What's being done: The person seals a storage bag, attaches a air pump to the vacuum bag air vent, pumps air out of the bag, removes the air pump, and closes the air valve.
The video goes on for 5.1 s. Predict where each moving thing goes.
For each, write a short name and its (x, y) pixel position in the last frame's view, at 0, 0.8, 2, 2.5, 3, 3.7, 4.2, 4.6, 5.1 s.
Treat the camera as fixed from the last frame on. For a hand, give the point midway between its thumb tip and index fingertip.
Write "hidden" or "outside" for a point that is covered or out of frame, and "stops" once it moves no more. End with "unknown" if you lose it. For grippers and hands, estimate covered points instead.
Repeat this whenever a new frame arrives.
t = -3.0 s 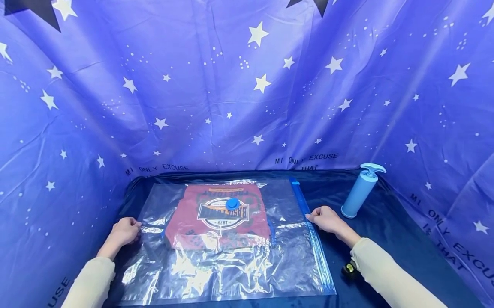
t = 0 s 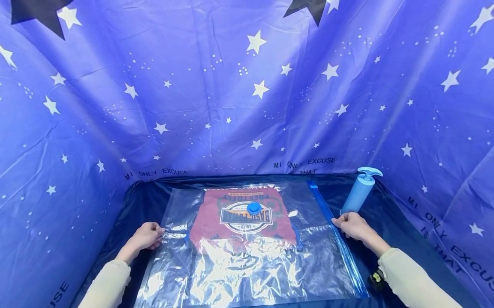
right hand: (344, 225) (332, 214) (257, 211) stops

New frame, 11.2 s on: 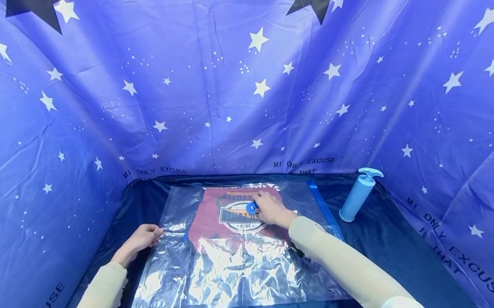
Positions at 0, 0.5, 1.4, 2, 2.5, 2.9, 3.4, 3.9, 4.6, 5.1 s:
round blue valve cap: (255, 205) (259, 205) (268, 207) (274, 207) (279, 209) (284, 209) (289, 210) (294, 211) (300, 215) (304, 214)
right hand: (260, 207) (263, 206) (272, 207) (278, 208) (284, 210) (289, 209) (293, 212) (298, 213) (304, 215) (308, 216)

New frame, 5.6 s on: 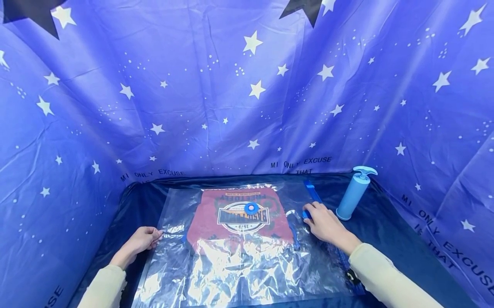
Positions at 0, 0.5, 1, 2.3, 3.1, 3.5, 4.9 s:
round blue valve cap: (306, 215) (314, 215) (323, 216) (351, 231) (360, 238) stops
right hand: (311, 216) (318, 217) (326, 217) (356, 233) (364, 239) (368, 224) (359, 196)

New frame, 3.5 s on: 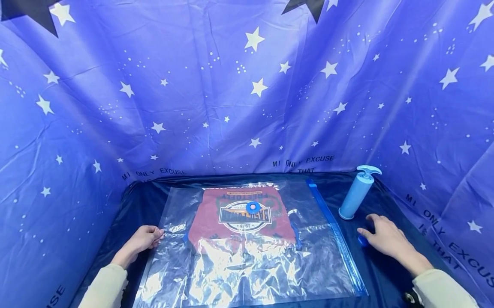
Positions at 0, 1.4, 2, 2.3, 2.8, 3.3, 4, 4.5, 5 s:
light blue hand air pump: (356, 193) (356, 194) (356, 194) (356, 194) (356, 193) (352, 189) (349, 189) stops
right hand: (371, 224) (362, 196) (362, 197) (362, 196) (362, 195) (358, 191) (355, 190) stops

